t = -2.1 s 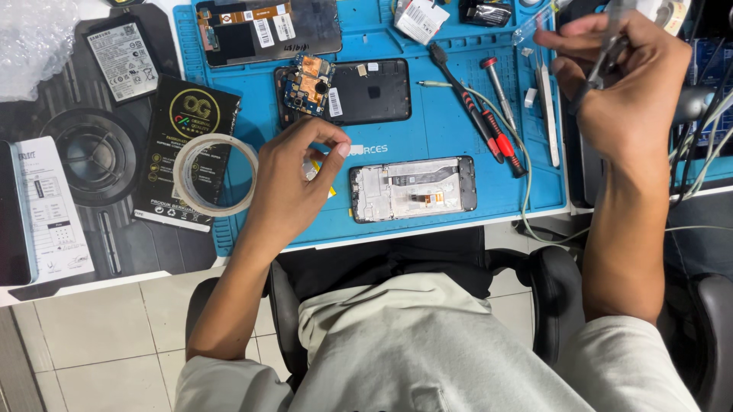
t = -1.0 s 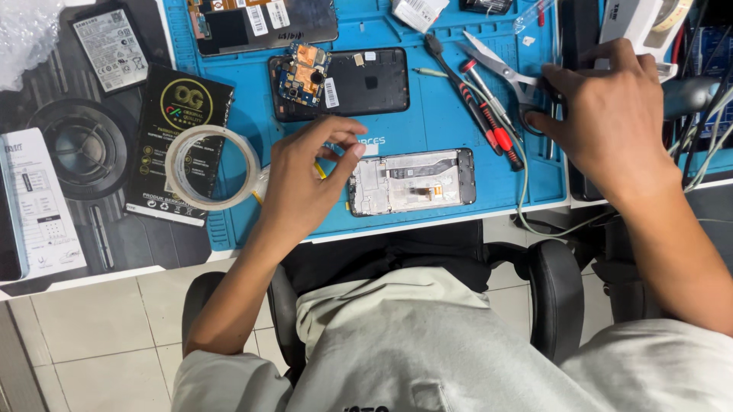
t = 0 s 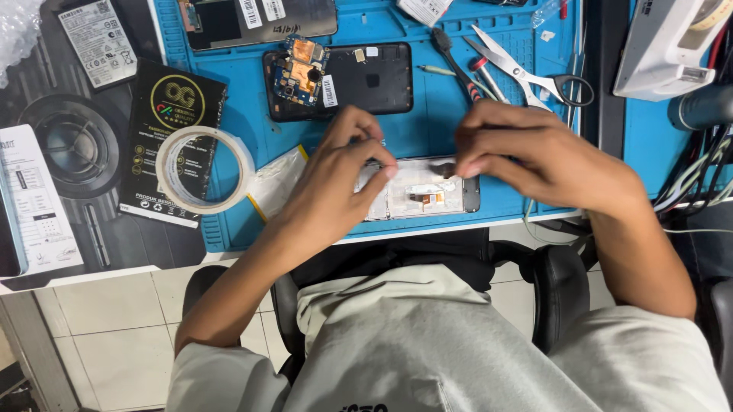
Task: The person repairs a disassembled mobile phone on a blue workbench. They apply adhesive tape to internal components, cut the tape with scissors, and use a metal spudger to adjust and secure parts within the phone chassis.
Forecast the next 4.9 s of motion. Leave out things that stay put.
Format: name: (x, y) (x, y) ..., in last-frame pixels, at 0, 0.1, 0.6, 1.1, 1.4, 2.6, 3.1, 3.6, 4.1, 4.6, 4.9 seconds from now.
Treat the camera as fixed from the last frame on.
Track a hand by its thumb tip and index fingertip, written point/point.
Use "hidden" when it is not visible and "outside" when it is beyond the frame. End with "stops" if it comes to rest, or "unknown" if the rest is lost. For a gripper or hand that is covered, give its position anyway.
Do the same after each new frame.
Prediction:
black and orange flex cable: (444, 169) (460, 167) (491, 163) (490, 162) (492, 163) (488, 165) stops
left hand: (393, 172)/(386, 167) (404, 173)/(400, 168) (431, 166)/(428, 165) (430, 166)/(428, 164) (435, 167)/(429, 163) (437, 172)/(425, 168) (437, 174)/(425, 170) (439, 177)/(426, 171) (438, 159)/(418, 156) (432, 167)/(422, 150) (438, 166)/(423, 150)
right hand: (468, 175)/(462, 172) (485, 172)/(481, 170) (526, 162)/(527, 157) (528, 162)/(528, 155) (520, 177)/(529, 157) (517, 173)/(524, 158) (514, 175)/(522, 164) (512, 176)/(521, 164) (508, 174)/(519, 163) (506, 174)/(513, 161) (503, 174)/(511, 162)

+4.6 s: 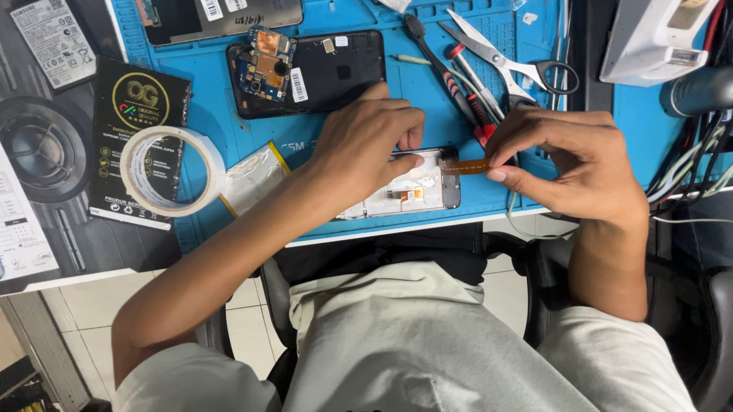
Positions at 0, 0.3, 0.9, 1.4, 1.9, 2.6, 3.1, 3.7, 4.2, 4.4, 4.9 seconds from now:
silver battery with yellow edges: (254, 179) (254, 179) (254, 179) (254, 179) (254, 179) (254, 179) (254, 179) (254, 179) (265, 183) (260, 189) (319, 225)
open phone chassis: (393, 183) (394, 184) (404, 183) (393, 187) (379, 190) (390, 186) stops
black and orange flex cable: (465, 167) (464, 166) (462, 168) (427, 166) (395, 165) (401, 175) (402, 173) (399, 173) (400, 175) (400, 182) (400, 182)
left hand: (415, 165)/(404, 148) (422, 164)/(406, 148) (441, 173)/(414, 142) (404, 241)/(411, 229) outside (239, 190)/(230, 171) (247, 188)/(215, 153) (285, 206)/(243, 150) (289, 206)/(250, 138) (295, 207)/(249, 134) (366, 225)/(329, 174)
right hand: (491, 175)/(498, 160) (488, 174)/(495, 162) (477, 178)/(485, 160) (453, 176)/(455, 165) (418, 161)/(415, 152) (454, 171)/(424, 166) (449, 171)/(421, 166) (447, 174)/(418, 165) (441, 180)/(416, 169) (434, 176)/(422, 163) (386, 192)/(374, 161)

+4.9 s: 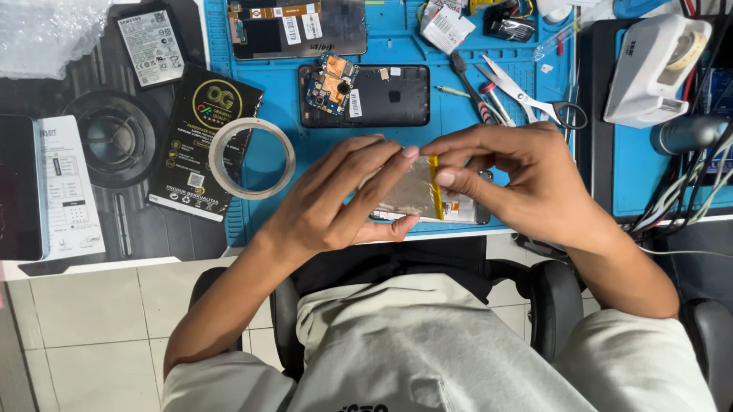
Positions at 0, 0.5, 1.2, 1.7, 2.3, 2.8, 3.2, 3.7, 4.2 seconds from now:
black-handled scissors: (530, 103) (530, 103) (536, 95) (562, 95) (560, 141) (352, 106) (338, 79) (366, 56) (427, 150)
roll of white tape: (252, 158) (252, 158) (252, 158) (250, 149) (315, 151) (321, 155) (313, 145) (311, 145) (316, 150)
silver battery with yellow edges: (403, 187) (283, 139) (178, 154) (182, 162) stops
left hand: (415, 209)/(407, 150) (298, 157)/(266, 96) (211, 158)/(154, 129) (306, 165)/(241, 106) (339, 185)/(323, 110) (343, 188)/(319, 134) (312, 142)/(298, 145) (331, 180)/(303, 140) (307, 154)/(311, 114)
right hand: (442, 176)/(431, 151) (531, 81)/(539, 60) (558, 148)/(544, 97) (590, 139)/(576, 88) (520, 200)/(543, 138) (361, 151)/(351, 99) (341, 110)/(334, 73) (367, 113)/(369, 72) (454, 193)/(430, 141)

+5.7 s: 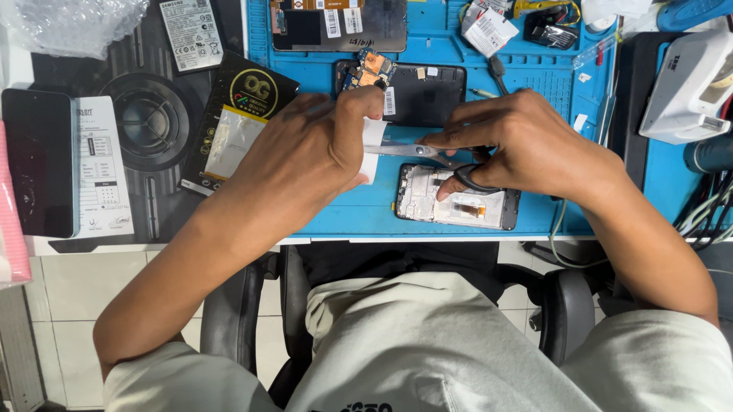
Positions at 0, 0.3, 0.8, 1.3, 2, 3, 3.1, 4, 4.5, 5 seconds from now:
black-handled scissors: (429, 152) (430, 152) (430, 154) (430, 158) (421, 136) (588, 181) (588, 183) (508, 235) (502, 230) (497, 227)
roll of white tape: (366, 147) (366, 147) (366, 150) (367, 150) (204, 185) (265, 183) stops
cut strip of white tape: hidden hidden hidden hidden hidden (498, 179) (505, 179) (535, 164) (531, 162) (527, 159)
left hand: (366, 169)/(369, 105) (366, 172)/(369, 109) (366, 174)/(369, 109) (357, 188)/(372, 117) (222, 237)/(266, 148) (494, 169)/(507, 148) (505, 166)/(518, 139) (519, 155)/(470, 67) (514, 152)/(466, 73) (509, 151)/(460, 77)
right hand: (449, 196)/(422, 144) (452, 195)/(422, 145) (467, 178)/(427, 142) (461, 186)/(427, 148) (435, 194)/(422, 125) (498, 211)/(532, 199) (504, 208)/(535, 196) (466, 294)/(481, 224) (456, 287)/(473, 224) (449, 278)/(469, 226)

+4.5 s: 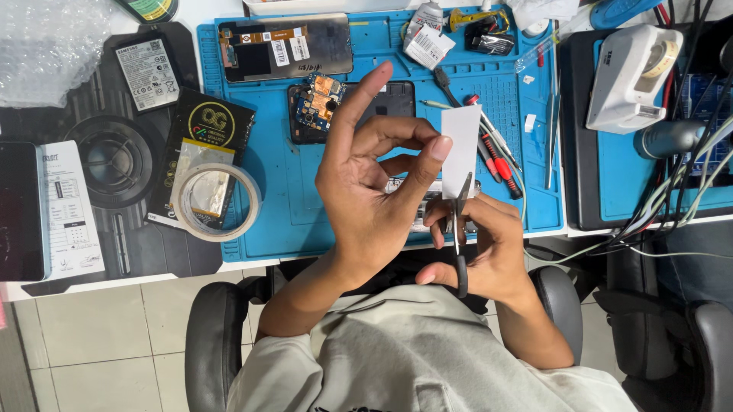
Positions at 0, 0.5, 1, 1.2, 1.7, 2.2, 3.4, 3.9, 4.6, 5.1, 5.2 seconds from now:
black-handled scissors: (457, 222) (454, 220) (451, 218) (451, 216) (451, 214) (451, 214) (450, 211) (448, 207) (448, 201) (448, 205) (447, 213)
left hand: (442, 144)/(386, 77) (439, 144)/(381, 81) (436, 144)/(381, 86) (438, 144)/(381, 87) (436, 144)/(380, 90) (433, 142)/(380, 90) (431, 144)/(379, 93) (429, 143)/(378, 91) (430, 142)/(379, 90) (434, 145)/(388, 92) (436, 148)/(393, 97)
right hand: (418, 283)/(431, 220) (411, 275)/(429, 222) (410, 274)/(426, 222) (410, 271)/(428, 224) (411, 269)/(429, 226) (412, 271)/(430, 228) (411, 266)/(430, 229) (409, 264)/(434, 230) (408, 259)/(435, 232) (408, 266)/(432, 225) (407, 271)/(429, 223)

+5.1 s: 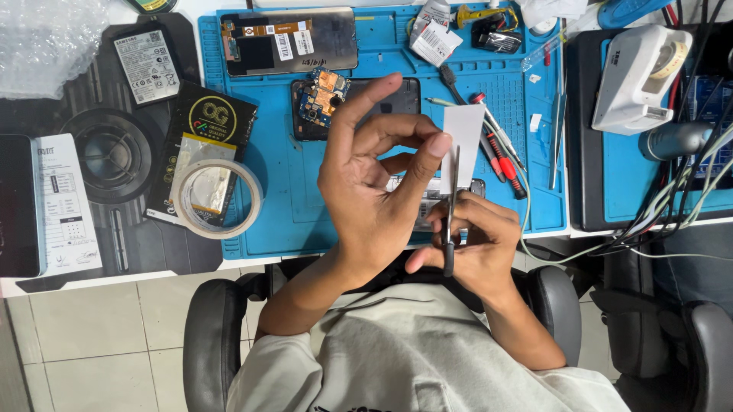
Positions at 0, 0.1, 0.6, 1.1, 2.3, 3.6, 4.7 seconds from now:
black-handled scissors: (451, 204) (451, 212) (446, 226) (483, 259) (465, 243) (469, 250) (464, 222)
cut strip of white tape: (462, 148) (463, 150) (458, 149) (442, 138) (466, 187) (466, 200) (467, 199)
left hand: (442, 143)/(396, 87) (444, 146)/(400, 92) (439, 149)/(398, 98) (426, 141)/(383, 99) (442, 188)/(411, 132) (447, 200)/(403, 146) (448, 200)/(413, 144)
right hand: (411, 264)/(435, 224) (410, 270)/(432, 221) (403, 280)/(429, 213) (445, 327)/(450, 240) (430, 304)/(446, 236) (460, 328)/(446, 251) (424, 289)/(439, 209)

